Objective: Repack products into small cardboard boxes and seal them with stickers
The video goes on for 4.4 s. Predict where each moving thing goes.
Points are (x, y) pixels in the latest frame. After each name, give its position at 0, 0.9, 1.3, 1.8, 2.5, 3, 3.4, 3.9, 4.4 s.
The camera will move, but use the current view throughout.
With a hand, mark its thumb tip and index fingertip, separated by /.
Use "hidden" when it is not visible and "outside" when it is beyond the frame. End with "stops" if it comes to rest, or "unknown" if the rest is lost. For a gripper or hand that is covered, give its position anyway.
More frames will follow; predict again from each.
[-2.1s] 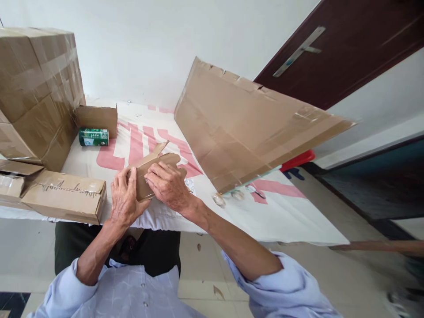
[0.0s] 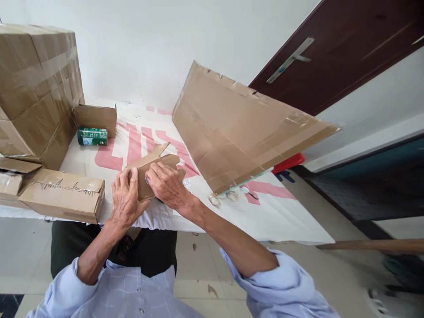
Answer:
small open cardboard box: (151, 172) (153, 172) (152, 172) (150, 173) (132, 165) stops
left hand: (142, 197)/(138, 168) (143, 196)/(138, 168) (143, 197)/(139, 167) (143, 196)/(138, 167) (141, 190)/(129, 156) (144, 190)/(132, 157) (142, 190)/(132, 158) (138, 190)/(130, 157) (136, 190)/(126, 156)
right hand: (150, 174)/(148, 180) (151, 174)/(150, 181) (150, 175)/(150, 182) (159, 173)/(157, 183) (191, 198)/(190, 201) (189, 198)/(187, 199) (188, 198)/(185, 199) (187, 198)/(184, 198) (186, 198)/(184, 201)

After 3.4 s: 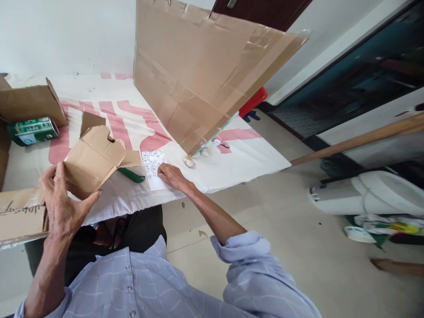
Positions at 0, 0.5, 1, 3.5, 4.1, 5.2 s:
small open cardboard box: (93, 161) (93, 163) (91, 162) (25, 152) stops
small taped cardboard box with serrated seam: (22, 215) (22, 215) (22, 215) (22, 215) (86, 202) (89, 203)
green utility knife: (132, 175) (132, 175) (132, 175) hidden (120, 176) (51, 208)
left hand: (98, 189)/(69, 158) (95, 190)/(65, 158) (93, 191)/(60, 158) outside (50, 233)/(36, 206) (65, 240)/(45, 213)
right hand: (161, 174)/(159, 176) (160, 174)/(158, 174) (159, 174)/(159, 178) (60, 165)/(69, 145) (123, 177)/(125, 173) (71, 199)/(81, 204)

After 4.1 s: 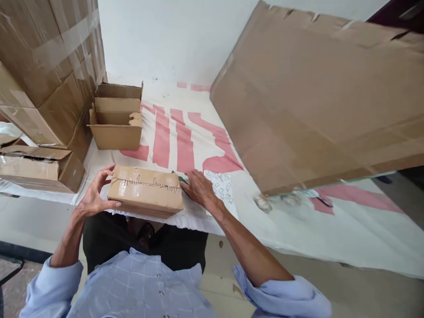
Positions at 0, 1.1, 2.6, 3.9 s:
small taped cardboard box with serrated seam: (146, 190) (149, 195) (143, 199) (139, 197)
green utility knife: (182, 179) (163, 186) (186, 193) (186, 193)
left hand: (122, 205)/(114, 177) (130, 216)/(123, 186) (122, 220)/(115, 188) (121, 223)/(112, 176)
right hand: (180, 181)/(183, 178) (161, 186)/(161, 193) (173, 166)/(170, 163) (155, 211)/(153, 216)

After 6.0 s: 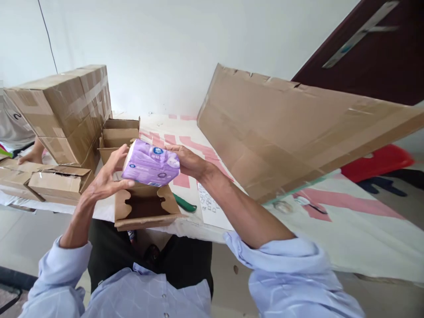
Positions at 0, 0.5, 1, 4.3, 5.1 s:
small taped cardboard box: (61, 185) (61, 185) (61, 185) (61, 185) (126, 185)
green utility knife: (185, 204) (185, 204) (185, 204) (178, 192) (177, 189)
purple tissue pack: (151, 163) (147, 138) (147, 162) hidden hidden
left hand: (132, 184)/(128, 150) (136, 144)/(138, 146) (142, 164)/(140, 168) unknown
right hand: (158, 154)/(159, 158) (159, 134)/(152, 141) (153, 157)/(148, 162) (178, 199)/(177, 194) (177, 197)/(177, 190)

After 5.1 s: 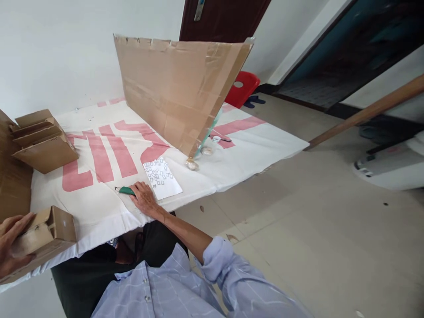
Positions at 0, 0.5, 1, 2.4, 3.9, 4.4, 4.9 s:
small taped cardboard box: (66, 225) (87, 214) (92, 219) (97, 222) (92, 224) (97, 219) (101, 223)
green utility knife: (126, 191) (132, 188) (133, 193) hidden (115, 208) stops
right hand: (131, 196)/(129, 190) (135, 194)/(134, 189) (138, 197)/(136, 192) (102, 209)/(101, 213) (108, 221)/(100, 213) (117, 229)/(107, 220) (121, 241)/(109, 233)

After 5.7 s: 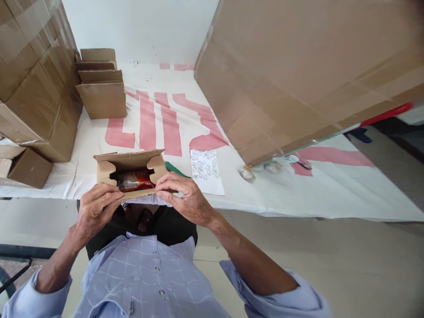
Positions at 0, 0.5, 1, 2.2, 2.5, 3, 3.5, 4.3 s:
small taped cardboard box: (131, 177) (130, 175) (131, 175) (132, 179) (146, 174) (147, 172) (144, 172) (152, 173)
left hand: (121, 198)/(125, 199) (121, 183)/(117, 189) (121, 178)/(117, 181) (103, 203)/(98, 159) (125, 206)/(112, 161) (134, 202)/(120, 163) (146, 199)/(135, 162) (155, 198)/(144, 162)
right hand: (155, 191)/(155, 198) (150, 171)/(153, 181) (151, 164)/(151, 170) (151, 196)/(150, 185) (173, 181)/(171, 175) (176, 172)/(176, 168) (143, 169)/(140, 177) (152, 164)/(153, 170)

